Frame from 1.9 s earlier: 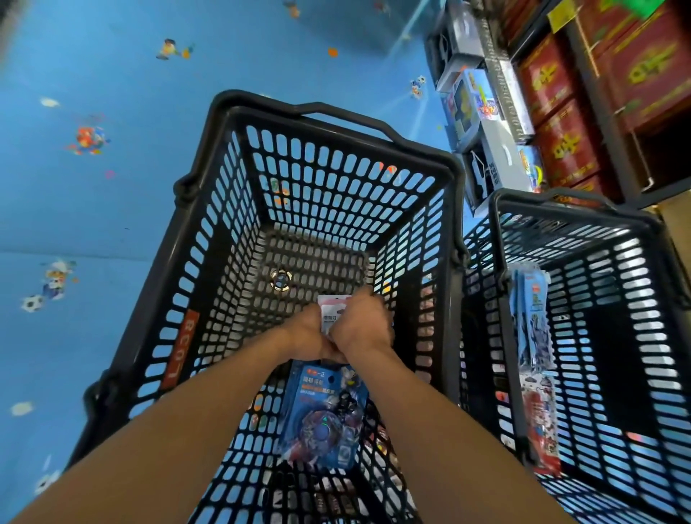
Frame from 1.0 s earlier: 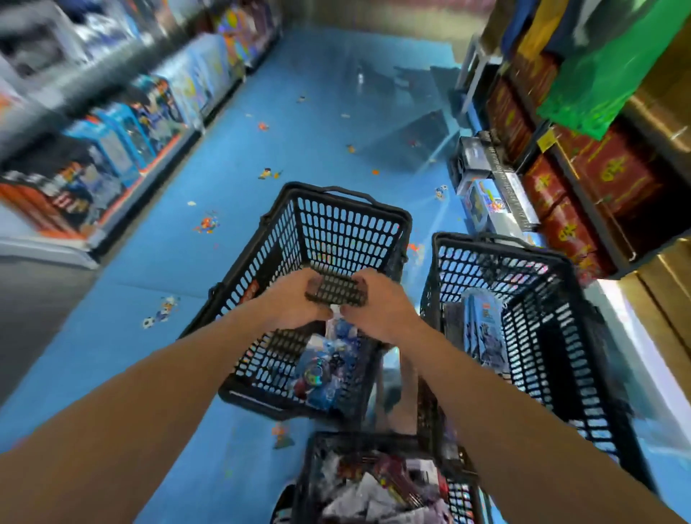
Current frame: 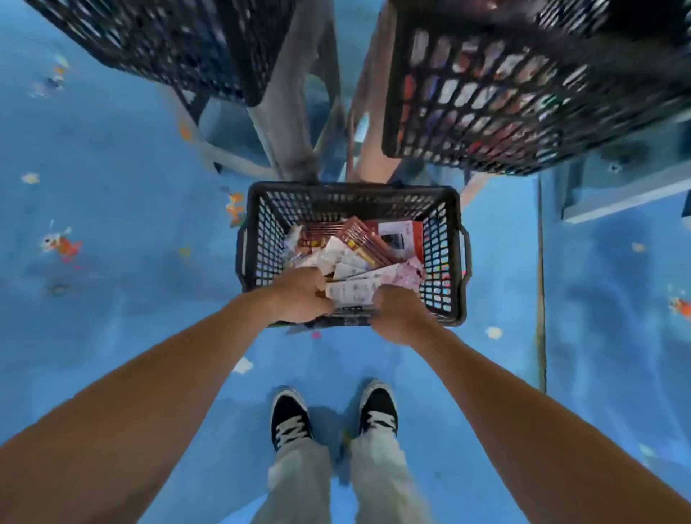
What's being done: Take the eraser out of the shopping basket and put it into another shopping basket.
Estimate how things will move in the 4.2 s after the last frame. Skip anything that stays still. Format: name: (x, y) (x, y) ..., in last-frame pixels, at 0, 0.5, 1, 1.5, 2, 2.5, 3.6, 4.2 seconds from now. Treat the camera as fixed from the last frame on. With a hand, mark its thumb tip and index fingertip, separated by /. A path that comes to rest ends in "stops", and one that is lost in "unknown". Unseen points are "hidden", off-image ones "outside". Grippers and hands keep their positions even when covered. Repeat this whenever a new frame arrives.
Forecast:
pink eraser packs: (402, 277) (402, 277) (352, 230) (322, 228) (313, 224) (312, 242) (331, 240) (322, 227)
left hand: (331, 305)/(318, 299) (350, 294)/(345, 280) (345, 253)/(341, 241) (314, 252)/(325, 246) (319, 233)/(320, 238) (330, 260)/(327, 257) (332, 253)/(335, 254) (323, 247)/(325, 235)
right hand: (377, 321)/(377, 311) (363, 295)/(364, 284) (369, 230)/(366, 245) (370, 291)/(370, 275) (355, 255)/(348, 244) (338, 255)/(329, 245) (341, 240)/(334, 242) (349, 240)/(342, 237)

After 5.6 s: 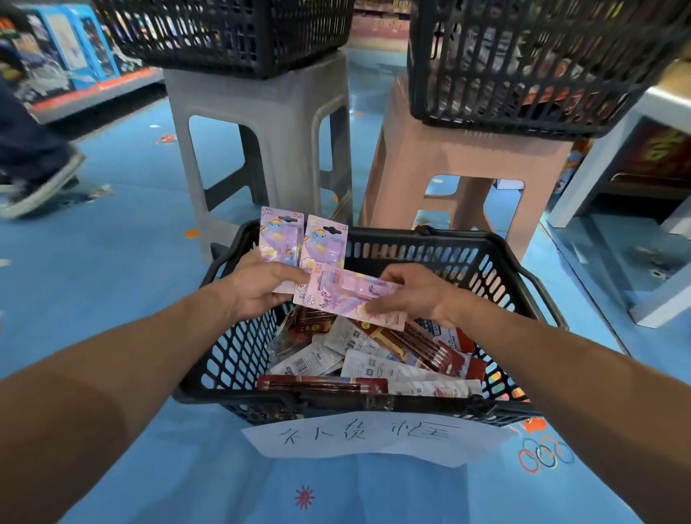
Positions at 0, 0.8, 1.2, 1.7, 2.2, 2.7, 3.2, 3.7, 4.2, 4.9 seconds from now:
pink eraser packs: (318, 265) (339, 267) (348, 269) (348, 281) (351, 302) (328, 284) (335, 269) (335, 276) (333, 299) (313, 272)
left hand: (311, 284)/(310, 257) (341, 276)/(341, 261) (358, 259)/(362, 273) (361, 300)/(355, 295) (360, 319)/(356, 313) (347, 297)/(342, 295) (332, 262)/(339, 274) (353, 276)/(352, 277) (338, 305)/(337, 290) (320, 279)/(325, 268)
right hand: (366, 312)/(377, 296) (350, 283)/(364, 267) (348, 277)/(341, 262) (370, 335)/(366, 320) (424, 392)/(421, 385) (392, 282)/(386, 287) (361, 290)/(370, 275) (350, 297)/(357, 293) (408, 396)/(398, 389) (392, 312)/(381, 291)

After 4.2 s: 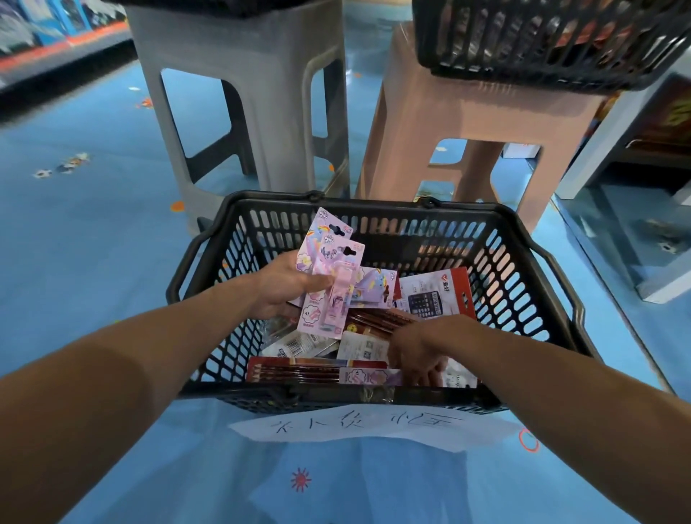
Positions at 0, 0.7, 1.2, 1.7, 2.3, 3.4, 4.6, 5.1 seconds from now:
pink eraser packs: (328, 279) (306, 249) (301, 248) (329, 273) (348, 268) (345, 245) (354, 232) (345, 225)
left hand: (334, 286)/(332, 269) (313, 257)/(319, 244) (304, 252)/(316, 242) (320, 272)/(331, 271) (359, 296)/(361, 292) (362, 281)/(366, 276) (324, 199)/(377, 254) (365, 245)/(365, 253)
right hand: (408, 379)/(397, 371) (392, 293)/(380, 269) (390, 256)/(390, 249) (379, 260)/(378, 250) (358, 241)/(372, 219) (337, 240)/(353, 210) (338, 226)/(342, 203) (330, 221)/(323, 208)

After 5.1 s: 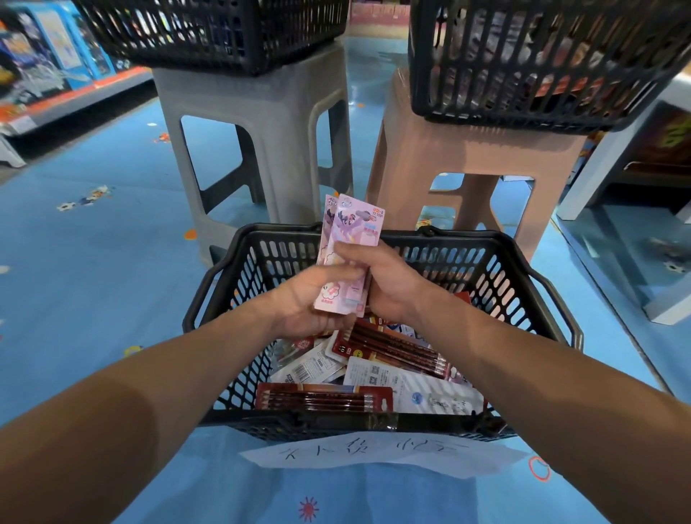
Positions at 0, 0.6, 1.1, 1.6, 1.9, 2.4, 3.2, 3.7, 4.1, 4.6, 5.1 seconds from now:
pink eraser packs: (349, 256) (317, 175) hidden outside outside outside (247, 20) (240, 1) stops
left hand: (368, 276)/(369, 282) (334, 202)/(331, 197) unknown
right hand: (335, 253)/(328, 240) (306, 162)/(291, 164) unknown

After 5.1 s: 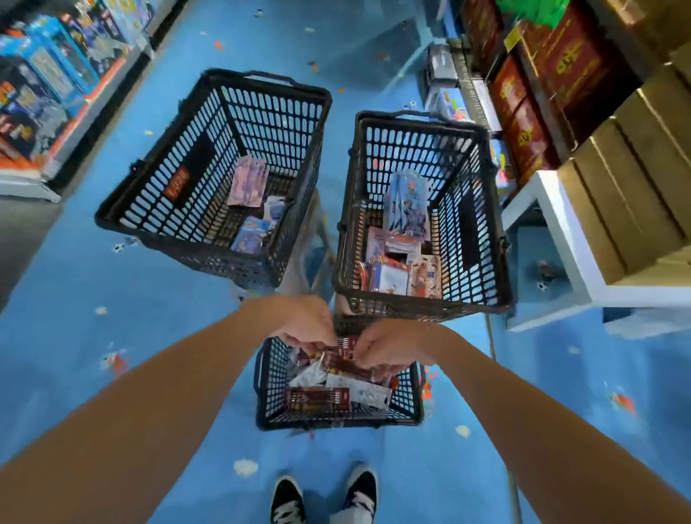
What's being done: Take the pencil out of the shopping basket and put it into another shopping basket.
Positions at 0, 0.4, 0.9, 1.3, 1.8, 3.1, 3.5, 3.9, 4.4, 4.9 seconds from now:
red pencil packs: (351, 367) (351, 367) (351, 367) (351, 367) (361, 365) (333, 369) (324, 355) (323, 354) (320, 357) (310, 345)
left hand: (332, 341)/(321, 345) (307, 392)/(301, 382) (312, 397)/(315, 393) (316, 398)/(316, 393) (338, 368)/(340, 349) (339, 372)/(339, 371) (321, 371)/(326, 357) (319, 370)/(324, 356) (316, 372)/(320, 359) (316, 362)/(320, 347)
right hand: (357, 359)/(361, 365) (342, 402)/(345, 404) (340, 398)/(343, 395) (335, 409)/(337, 394) (380, 369)/(373, 366) (361, 364)/(353, 368) (353, 356)/(359, 358) (332, 380)/(339, 382) (342, 374)/(343, 378) (347, 367)/(350, 366)

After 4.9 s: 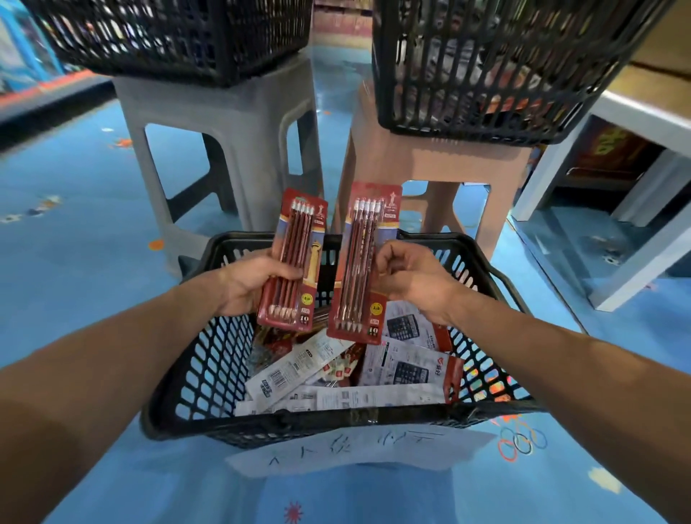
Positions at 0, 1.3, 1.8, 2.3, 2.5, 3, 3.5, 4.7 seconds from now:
red pencil packs: (294, 260) (292, 249) (286, 257) (317, 293) (320, 299) (314, 303) (300, 317) (284, 253)
left hand: (306, 278)/(314, 263) (313, 281)/(293, 250) (304, 282)/(289, 256) (314, 266)/(313, 277) (316, 254)/(323, 287) (328, 309)/(315, 283) (308, 334)/(301, 301) (293, 246)/(299, 246)
right hand: (372, 290)/(382, 275) (349, 310)/(349, 314) (355, 252)/(350, 257) (363, 247)/(354, 236) (363, 247)/(360, 234) (357, 258)/(361, 254) (367, 388)/(370, 394) (344, 237)/(368, 235)

